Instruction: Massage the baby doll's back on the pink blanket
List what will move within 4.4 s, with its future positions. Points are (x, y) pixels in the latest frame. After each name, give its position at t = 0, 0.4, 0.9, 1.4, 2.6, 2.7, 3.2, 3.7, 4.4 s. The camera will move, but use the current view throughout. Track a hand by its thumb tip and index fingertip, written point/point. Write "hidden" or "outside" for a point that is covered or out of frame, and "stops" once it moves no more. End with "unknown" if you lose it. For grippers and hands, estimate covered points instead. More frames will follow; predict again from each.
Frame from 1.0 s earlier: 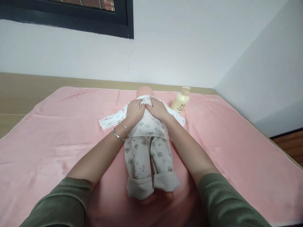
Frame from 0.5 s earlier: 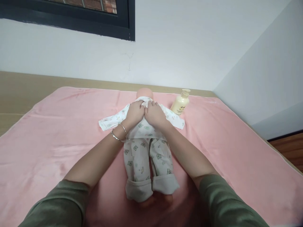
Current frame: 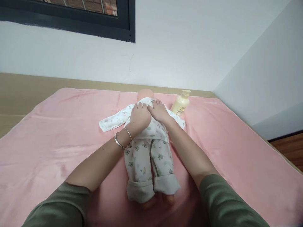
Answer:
right hand: (149, 105)/(153, 101) (147, 108)/(148, 103) (145, 110)/(148, 102) (149, 105)/(150, 103) (146, 109)/(148, 102) (147, 106)/(149, 100) (148, 104)/(149, 99) (153, 98)/(151, 87) (148, 106)/(147, 99)

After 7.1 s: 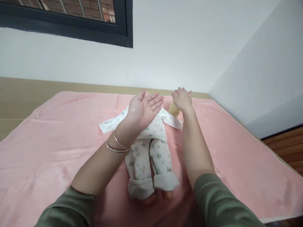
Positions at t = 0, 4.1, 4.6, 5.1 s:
left hand: (145, 89)/(156, 90) (163, 97)/(164, 86) (144, 90)/(145, 78) (140, 105)/(142, 103)
right hand: (174, 92)/(171, 93) (148, 127)/(125, 73) (151, 98)/(140, 80) (148, 107)/(143, 107)

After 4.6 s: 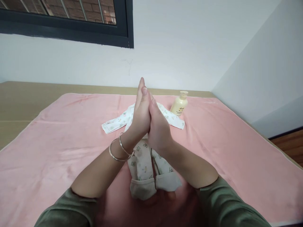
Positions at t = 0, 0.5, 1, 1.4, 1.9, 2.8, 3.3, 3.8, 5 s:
left hand: (145, 90)/(146, 78) (142, 105)/(144, 103) (141, 108)/(142, 104) (140, 107)/(144, 108) (141, 108)/(143, 106) (142, 108)/(146, 104) (143, 109)/(145, 107) (141, 106)/(142, 108) (143, 109)/(144, 109)
right hand: (152, 98)/(140, 80) (150, 107)/(145, 107) (146, 108)/(145, 101) (145, 113)/(142, 106) (145, 113)/(145, 105) (147, 107)/(150, 100) (150, 109)/(149, 106) (146, 112)/(150, 104) (149, 109)/(152, 104)

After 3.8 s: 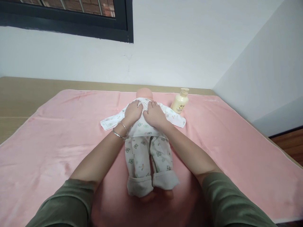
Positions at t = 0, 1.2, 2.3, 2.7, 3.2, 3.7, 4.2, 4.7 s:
left hand: (140, 104)/(142, 105) (143, 106)/(143, 107) (142, 105)/(143, 102) (144, 106)/(143, 101) (141, 104)/(143, 106) (142, 106)/(143, 107) (144, 108)/(144, 105) (143, 106)/(142, 105)
right hand: (146, 109)/(150, 101) (148, 106)/(151, 101) (148, 104)/(149, 101) (148, 104)/(149, 102) (146, 109)/(147, 104) (147, 108)/(150, 101) (151, 102)/(151, 102) (149, 105)/(148, 102)

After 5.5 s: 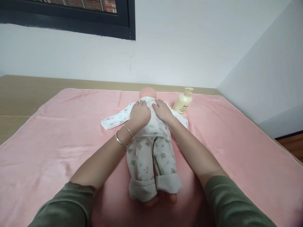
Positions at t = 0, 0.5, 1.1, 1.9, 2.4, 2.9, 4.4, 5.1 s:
right hand: (153, 103)/(152, 103) (148, 109)/(149, 101) (151, 104)/(152, 100) (150, 105)/(152, 100) (148, 110)/(148, 102) (151, 105)/(153, 100) stops

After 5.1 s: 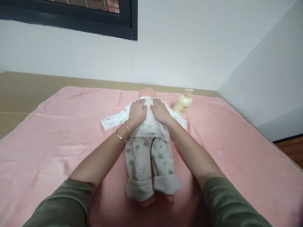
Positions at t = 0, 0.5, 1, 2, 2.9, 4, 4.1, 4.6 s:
right hand: (152, 104)/(153, 98) (158, 102)/(154, 98) (151, 101)/(150, 94) (150, 105)/(147, 101) (186, 82)/(185, 82) (181, 84)/(185, 86) (180, 85)/(185, 86) (180, 85)/(184, 84)

